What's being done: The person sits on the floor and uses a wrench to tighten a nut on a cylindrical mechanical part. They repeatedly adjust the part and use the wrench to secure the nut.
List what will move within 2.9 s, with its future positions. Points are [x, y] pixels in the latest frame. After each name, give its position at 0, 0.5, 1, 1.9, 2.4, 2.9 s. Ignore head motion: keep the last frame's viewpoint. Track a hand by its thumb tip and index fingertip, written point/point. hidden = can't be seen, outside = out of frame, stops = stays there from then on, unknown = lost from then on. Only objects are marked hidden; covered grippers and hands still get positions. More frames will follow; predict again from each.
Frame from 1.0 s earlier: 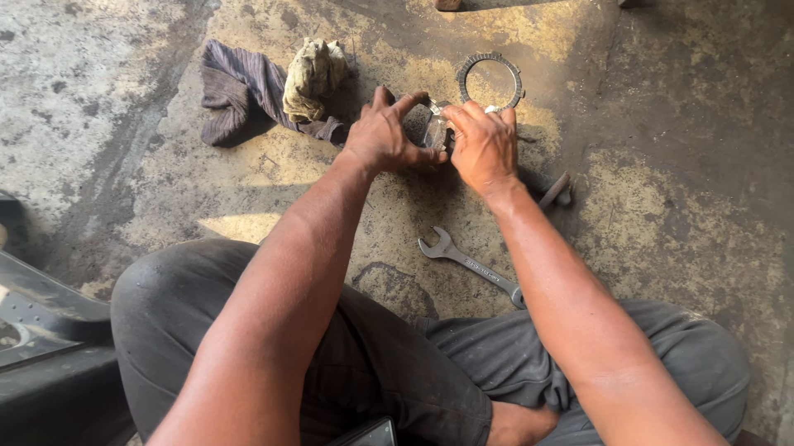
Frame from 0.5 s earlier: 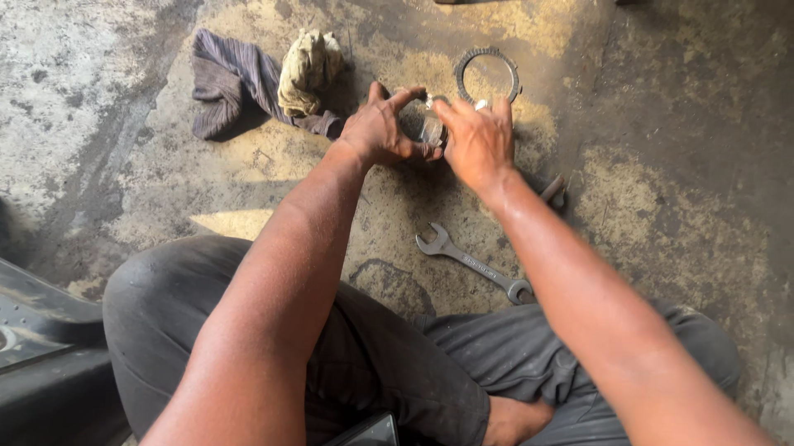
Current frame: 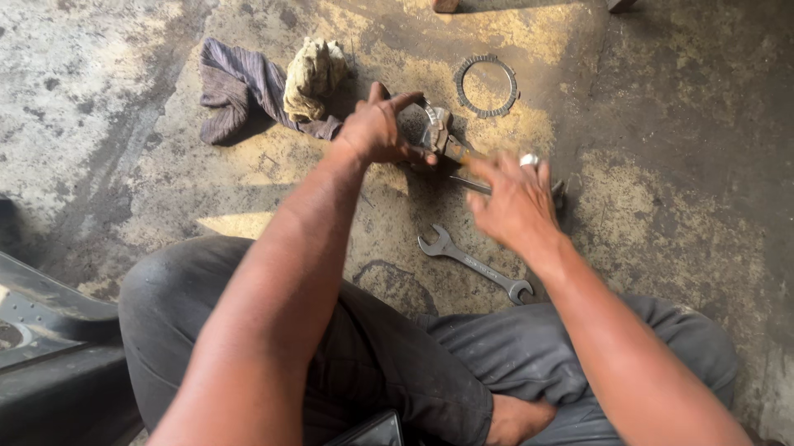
silver open-end wrench: [475, 265] [478, 232] [486, 132] [468, 138] [475, 132] [480, 128]
right hand: [467, 192]/[468, 160] [481, 247]/[485, 245] [488, 159]/[494, 123] [480, 170]/[481, 137] [479, 167]/[483, 140] [485, 164]/[489, 135]

